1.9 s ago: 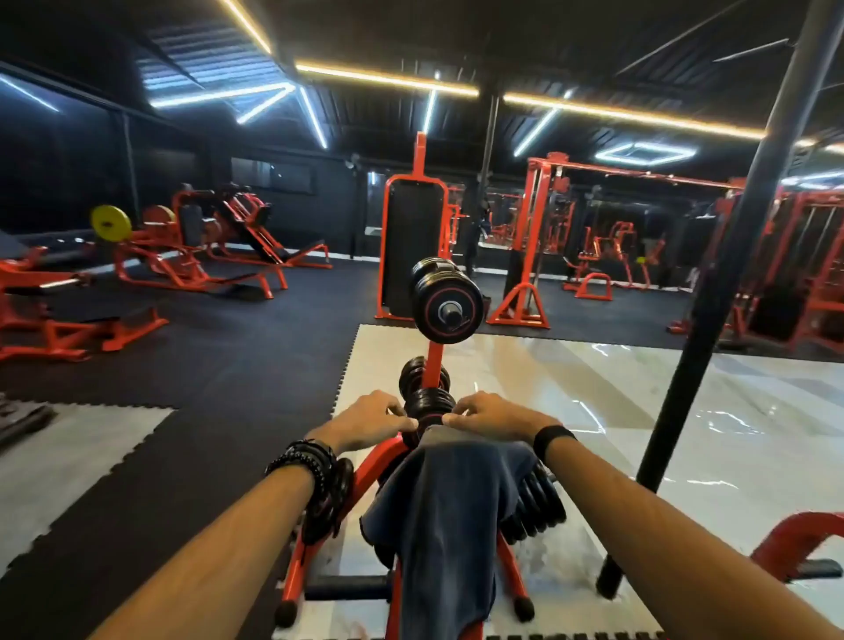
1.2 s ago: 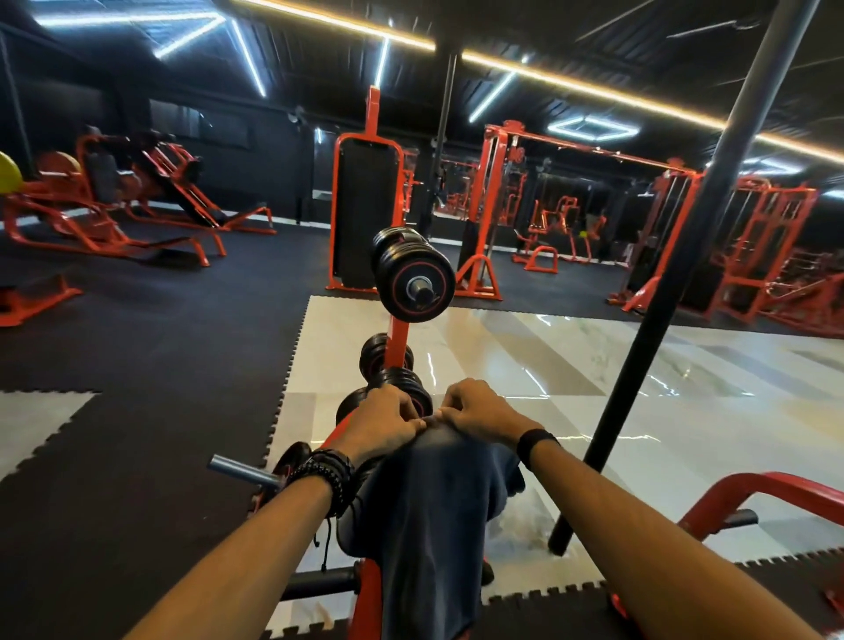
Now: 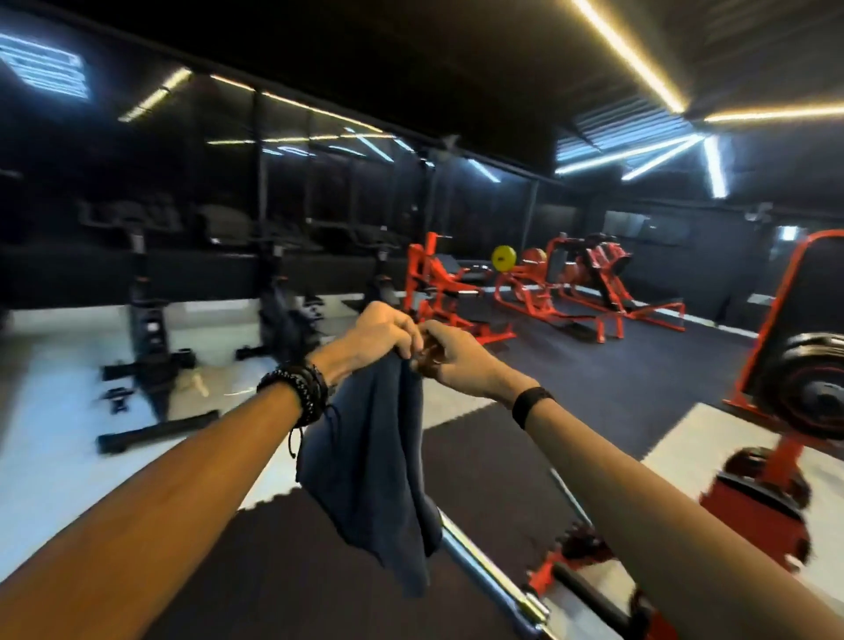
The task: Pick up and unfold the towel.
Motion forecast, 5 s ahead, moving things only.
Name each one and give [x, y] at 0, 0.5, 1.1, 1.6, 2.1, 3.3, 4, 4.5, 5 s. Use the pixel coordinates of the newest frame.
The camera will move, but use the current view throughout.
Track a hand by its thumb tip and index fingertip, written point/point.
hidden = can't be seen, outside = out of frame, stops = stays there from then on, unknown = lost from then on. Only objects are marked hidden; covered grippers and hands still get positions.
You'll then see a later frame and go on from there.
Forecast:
dark grey microfiber towel: [374, 462] outside outside outside outside outside outside outside outside
left hand: [396, 357]/[409, 351] outside outside outside outside outside outside outside outside
right hand: [401, 366]/[402, 354] outside outside outside outside outside outside outside outside

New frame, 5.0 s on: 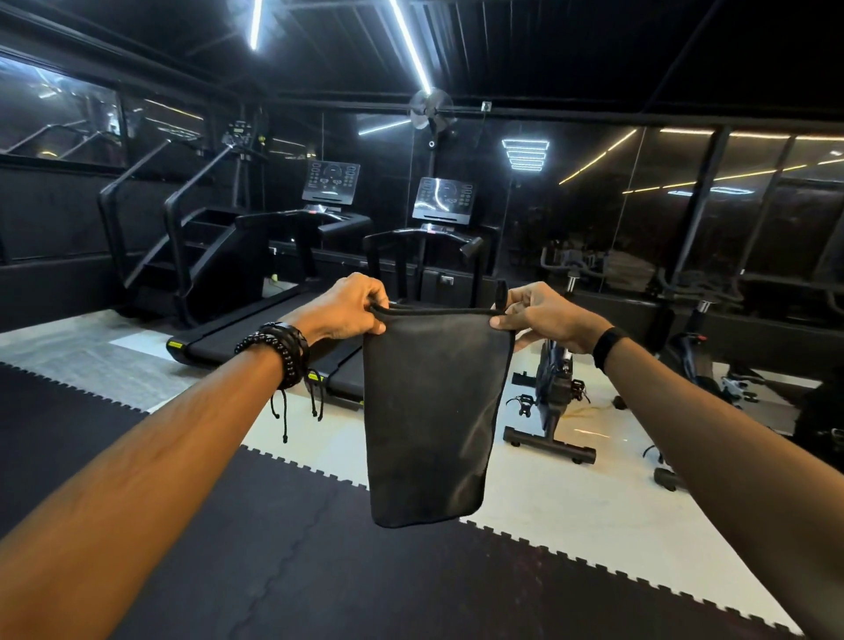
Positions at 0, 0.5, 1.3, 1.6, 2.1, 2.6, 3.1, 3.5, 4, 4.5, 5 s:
dark grey microfiber towel: [433, 412] [414, 318] [363, 360] [369, 352] [326, 337] [331, 328] [316, 281] [305, 254] [334, 257] [356, 242] [364, 240]
left hand: [376, 327]/[382, 315] [377, 206]/[357, 161] [340, 294]/[349, 284] [325, 296]/[340, 277] [255, 290]/[275, 283] [281, 286]/[305, 293] [283, 263]/[294, 259] [274, 237]/[284, 234] [320, 242]/[319, 239] [343, 231]/[340, 224] [354, 228]/[352, 225]
right hand: [491, 324]/[493, 319] [491, 215]/[499, 209] [432, 327]/[432, 337] [427, 299]/[420, 287] [385, 291]/[376, 280] [378, 291]/[364, 293] [335, 265]/[338, 251] [326, 239]/[328, 242] [353, 242]/[352, 246] [369, 232]/[373, 232] [377, 229]/[381, 229]

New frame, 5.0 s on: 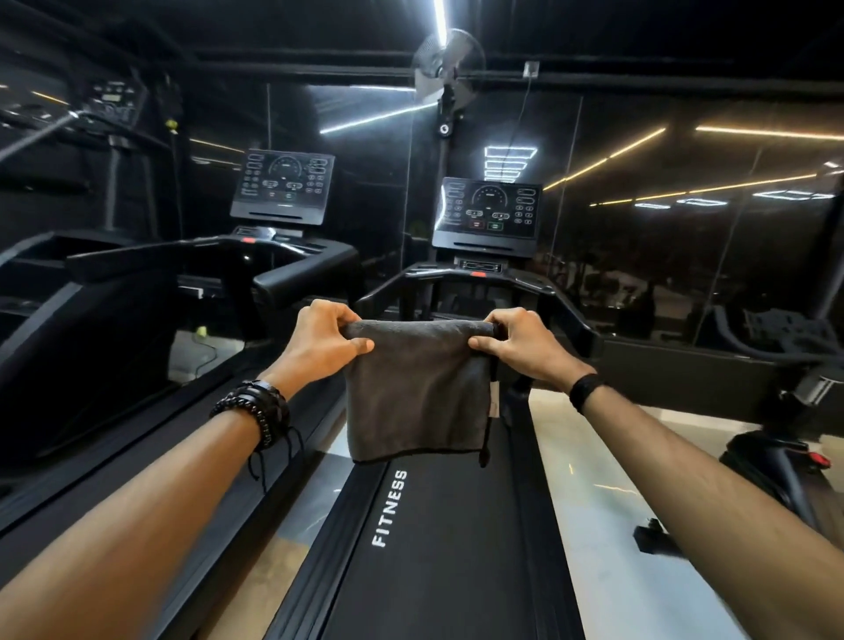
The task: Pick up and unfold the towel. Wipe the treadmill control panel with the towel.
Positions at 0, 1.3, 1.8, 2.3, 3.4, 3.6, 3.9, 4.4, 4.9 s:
dark grey microfiber towel: [419, 389] [507, 224] [467, 217] [473, 211] [461, 196] [458, 190] [451, 188] [453, 184] [460, 191]
left hand: [373, 339]/[366, 329] [485, 204]/[476, 203] [451, 199]/[445, 197] [460, 197]/[453, 196] [448, 185]/[444, 185] [445, 182]/[441, 183] [438, 185]/[434, 186] [424, 182]/[424, 185] [440, 175]/[438, 175]
right hand: [467, 339]/[481, 338] [530, 202]/[535, 198] [486, 199]/[490, 195] [491, 196]/[497, 190] [475, 181]/[476, 180] [465, 176]/[469, 172] [440, 191]/[450, 175] [441, 184]/[445, 176] [447, 190]/[450, 181]

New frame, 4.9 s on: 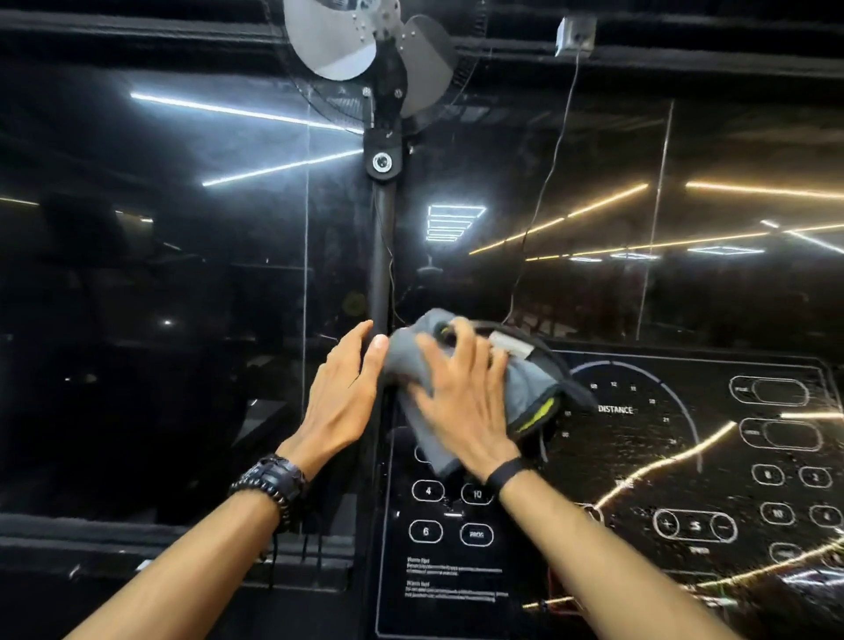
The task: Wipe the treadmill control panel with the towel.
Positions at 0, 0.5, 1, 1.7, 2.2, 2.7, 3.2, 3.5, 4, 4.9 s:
dark grey microfiber towel: [477, 385] [487, 386] [479, 397] [492, 474] [552, 464] [612, 410] [648, 409] [733, 425] [743, 489] [762, 413]
left hand: [380, 336]/[371, 317] [402, 324]/[405, 308] [400, 321]/[408, 308] [428, 317]/[422, 304] [508, 336]/[489, 327] [518, 352]/[485, 342] [519, 357]/[482, 344] [520, 357]/[481, 344] [541, 352]/[492, 349] [609, 366]/[553, 360]
right hand: [414, 384]/[427, 340] [427, 393]/[443, 349] [410, 395]/[424, 347] [446, 476]/[441, 421] [493, 471]/[493, 420] [561, 400]/[581, 367] [592, 380]/[617, 353] [666, 381]/[697, 361] [674, 454]/[697, 420] [706, 378]/[742, 361]

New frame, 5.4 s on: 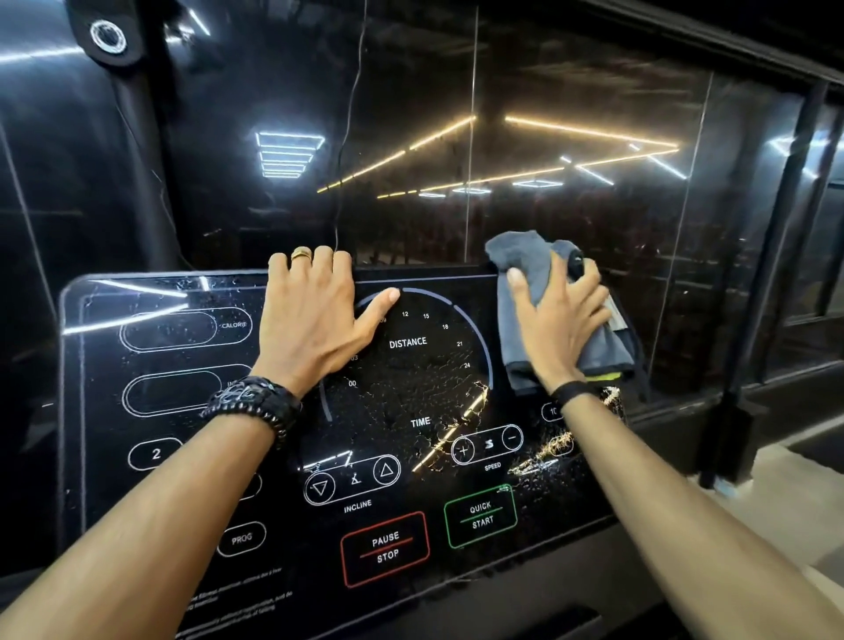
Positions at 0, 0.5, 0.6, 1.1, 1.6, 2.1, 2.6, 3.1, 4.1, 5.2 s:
dark grey microfiber towel: [561, 317] [591, 332] [555, 316] [592, 336] [586, 405] [544, 406] [544, 364] [602, 400] [614, 477] [574, 484]
left hand: [394, 288]/[334, 295] [390, 289]/[333, 293] [390, 289]/[332, 293] [389, 286]/[332, 293] [390, 290]/[333, 293] [391, 291]/[333, 296] [393, 292]/[334, 299] [433, 308]/[372, 291] [432, 312]/[370, 288] [432, 312]/[370, 282]
right hand: [514, 274]/[551, 260] [544, 283]/[582, 279] [512, 268]/[552, 261] [547, 289]/[582, 284] [534, 372]/[567, 351] [499, 384]/[530, 358] [502, 327]/[536, 311] [560, 359]/[597, 355] [570, 413]/[604, 411] [522, 454]/[551, 422]

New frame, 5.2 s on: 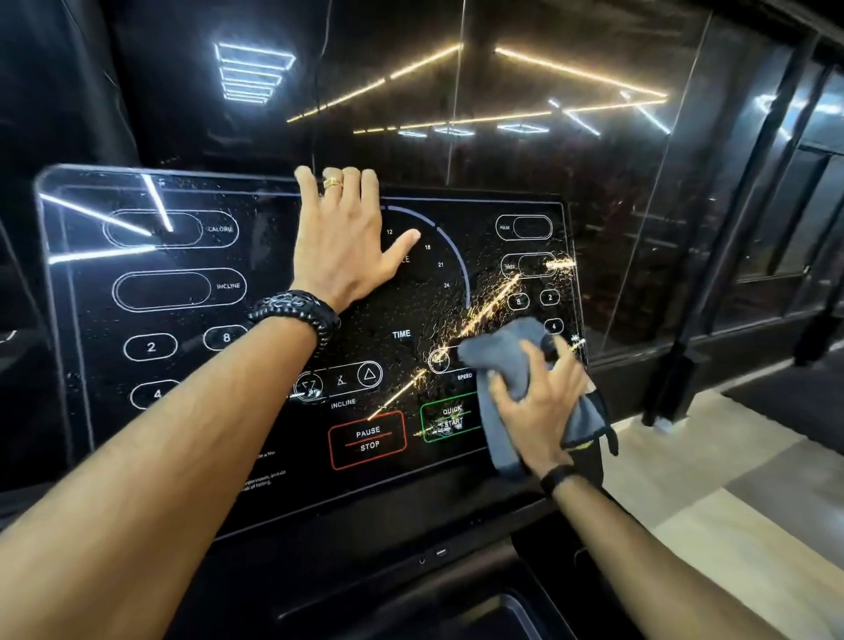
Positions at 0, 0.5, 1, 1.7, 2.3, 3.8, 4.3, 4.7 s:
dark grey microfiber towel: [534, 393] [489, 427] [480, 423] [536, 422] [548, 410] [548, 297] [554, 323] [507, 327]
right hand: [491, 368]/[519, 342] [445, 414]/[471, 371] [429, 416]/[452, 373] [494, 382]/[529, 358] [513, 366]/[548, 351] [513, 254]/[547, 248] [519, 269]/[550, 270] [463, 311]/[492, 278]

